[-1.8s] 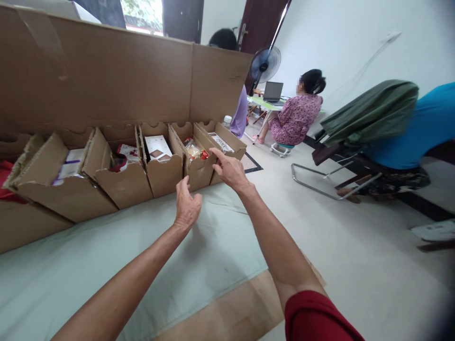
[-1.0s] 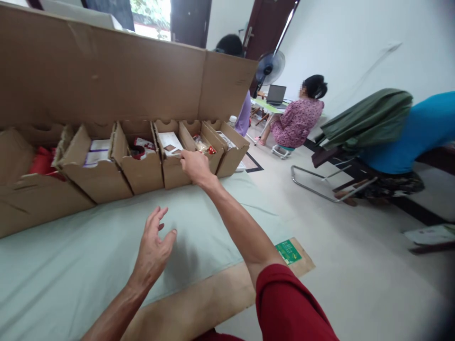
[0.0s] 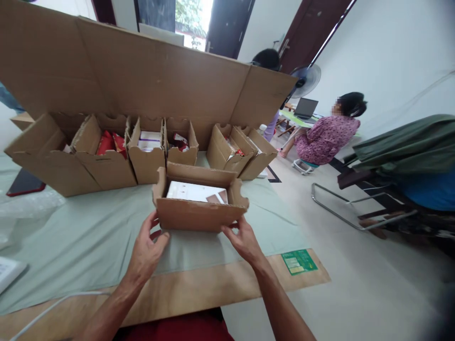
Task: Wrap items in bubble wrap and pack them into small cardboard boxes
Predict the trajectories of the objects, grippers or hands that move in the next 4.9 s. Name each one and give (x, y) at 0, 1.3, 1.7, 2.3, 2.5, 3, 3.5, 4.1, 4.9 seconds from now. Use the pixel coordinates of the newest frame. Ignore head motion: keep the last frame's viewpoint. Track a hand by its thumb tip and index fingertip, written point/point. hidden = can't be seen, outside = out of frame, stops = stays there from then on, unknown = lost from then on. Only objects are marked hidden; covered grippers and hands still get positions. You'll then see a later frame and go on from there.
small cardboard box with white carton: (199, 201) (161, 178) stops
bubble wrap sheet: hidden outside (89, 236) (196, 240) (182, 246) (177, 244) (183, 250) (188, 248) (185, 242)
left hand: (168, 227)/(160, 208) (146, 263)/(151, 240) (107, 263)/(101, 244) (166, 269)/(162, 252) (154, 277)/(145, 270) (164, 260)/(167, 239) (157, 292)/(166, 258) (155, 256)/(153, 260) (156, 242)/(148, 226)
right hand: (222, 224)/(224, 215) outside (90, 210)/(79, 217) (200, 217)/(192, 225) (192, 208)/(183, 210) (186, 256)/(178, 242) (234, 253)/(217, 245) (231, 265)/(220, 239) (222, 246)/(220, 244)

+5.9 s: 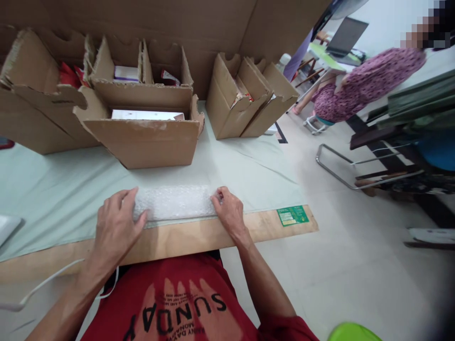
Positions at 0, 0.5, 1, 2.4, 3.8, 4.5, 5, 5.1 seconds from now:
bubble wrap sheet: (176, 203) (185, 208) (175, 227) (168, 204) (160, 200) (175, 210) (186, 173) (215, 111)
left hand: (146, 208)/(140, 190) (158, 213)/(170, 210) (144, 231)/(169, 219) (153, 219)/(155, 203) (150, 206)/(145, 197) (173, 215)/(170, 189) (157, 191)/(165, 178) (140, 167)/(141, 149)
right hand: (214, 195)/(214, 194) (216, 217)/(218, 193) (183, 267)/(176, 254) (181, 229)/(172, 223) (172, 201)/(164, 198) (176, 206)/(175, 205) (205, 164)/(202, 165) (222, 115)/(223, 111)

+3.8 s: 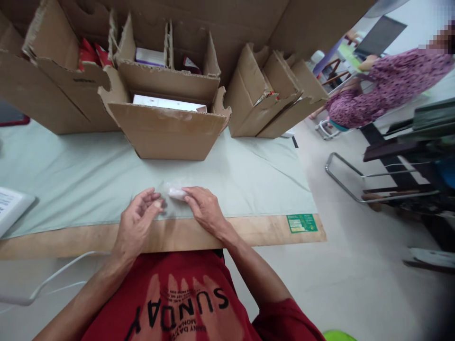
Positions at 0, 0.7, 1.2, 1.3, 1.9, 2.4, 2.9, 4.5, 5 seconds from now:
small cardboard box with white carton: (168, 117) (168, 117) (168, 117) (168, 117) (168, 117) (168, 117) (168, 117) (173, 123) (162, 108)
bubble wrap sheet: (173, 194) (189, 207) (211, 171) (255, 108) (221, 86) (217, 90) (207, 108) hidden hidden
left hand: (163, 200)/(157, 189) (186, 211)/(185, 184) (177, 186)/(185, 173) (163, 160)/(167, 141) (186, 118)/(193, 107) (178, 121)/(182, 117) (180, 120)/(183, 114) (147, 129)/(135, 105) (123, 123)/(108, 86)
right hand: (184, 197)/(177, 192) (192, 203)/(190, 201) (233, 164)/(230, 165) (263, 113)/(265, 109) (231, 80)/(227, 77) (234, 74)/(231, 83) (211, 105)/(209, 112) (209, 142)/(210, 135) (224, 135)/(227, 90)

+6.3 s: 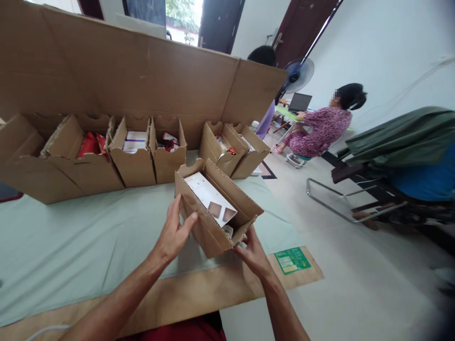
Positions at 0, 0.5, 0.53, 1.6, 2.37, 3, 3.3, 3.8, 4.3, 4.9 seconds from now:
small cardboard box with white carton: (215, 208) (215, 181) (214, 178) (195, 143) stops
small cardboard box with dark red item: (169, 151) (169, 151) (169, 151) (169, 151) (177, 186) (196, 206) (162, 185) (160, 182) (160, 183) (158, 179)
bubble wrap sheet: (228, 230) (219, 205) (218, 203) hidden hidden hidden hidden hidden hidden hidden
left hand: (192, 210)/(180, 193) (201, 193)/(196, 181) (200, 191)/(195, 180) (198, 193)/(185, 177) (142, 240)/(136, 223) (160, 251)/(152, 227) (143, 222)/(128, 204) (138, 215)/(126, 202) (142, 213)/(136, 206) (139, 213)/(125, 197)
right hand: (229, 243)/(236, 219) (219, 214)/(222, 205) (218, 212)/(221, 203) (207, 175)/(203, 174) (203, 209)/(194, 213) (219, 230)/(218, 225) (192, 203)/(191, 196) (211, 161)/(207, 151) (208, 158)/(209, 154) (208, 185)/(206, 178)

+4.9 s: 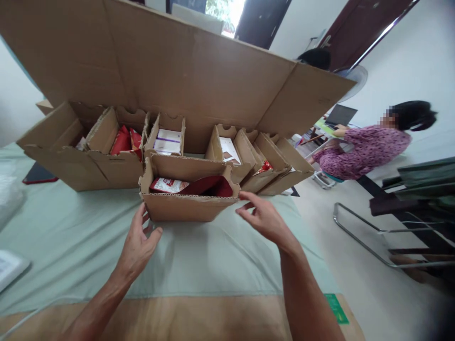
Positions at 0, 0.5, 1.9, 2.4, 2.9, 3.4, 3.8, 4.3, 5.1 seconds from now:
bubble wrap sheet: hidden hidden (131, 276) (178, 273) (173, 259) (179, 249) (178, 245) (175, 255) (163, 293)
left hand: (161, 224)/(148, 202) (153, 249)/(149, 219) (110, 269)/(126, 245) (150, 260)/(148, 258) (140, 258)/(136, 248) (136, 258)/(136, 244) (140, 253)/(139, 240) (123, 268)/(121, 254) (142, 284)/(134, 256)
right hand: (237, 204)/(235, 195) (190, 248)/(187, 253) (165, 260)/(173, 275) (203, 284)/(203, 273) (207, 282)/(209, 257) (218, 250)/(223, 232) (216, 234)/(213, 233) (227, 266)/(225, 268) (189, 279)/(189, 251)

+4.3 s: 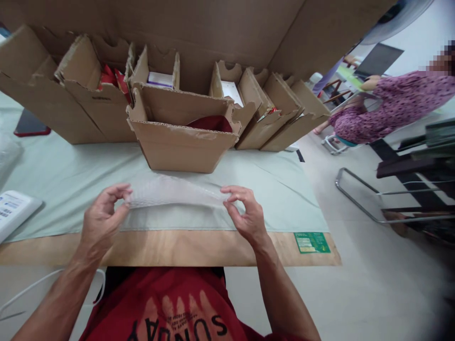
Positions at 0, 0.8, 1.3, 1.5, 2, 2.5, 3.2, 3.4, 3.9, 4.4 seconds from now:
bubble wrap sheet: (178, 192) (169, 225) (177, 213) (177, 211) (179, 204) (182, 205) (179, 204) (177, 204) (179, 210) (180, 212)
left hand: (129, 202)/(127, 192) (150, 220)/(141, 199) (142, 215)/(138, 202) (135, 204)/(129, 192) (138, 195)/(137, 184) (171, 212)/(172, 194) (170, 219)/(171, 200) (173, 225)/(172, 204) (148, 232)/(157, 218) (140, 218)/(139, 207)
right hand: (228, 202)/(225, 203) (192, 216)/(192, 194) (214, 198)/(213, 183) (216, 192)/(213, 180) (221, 189)/(219, 178) (196, 203)/(198, 185) (238, 217)/(228, 205) (228, 239)/(214, 228) (228, 229)/(224, 232) (218, 223)/(226, 200)

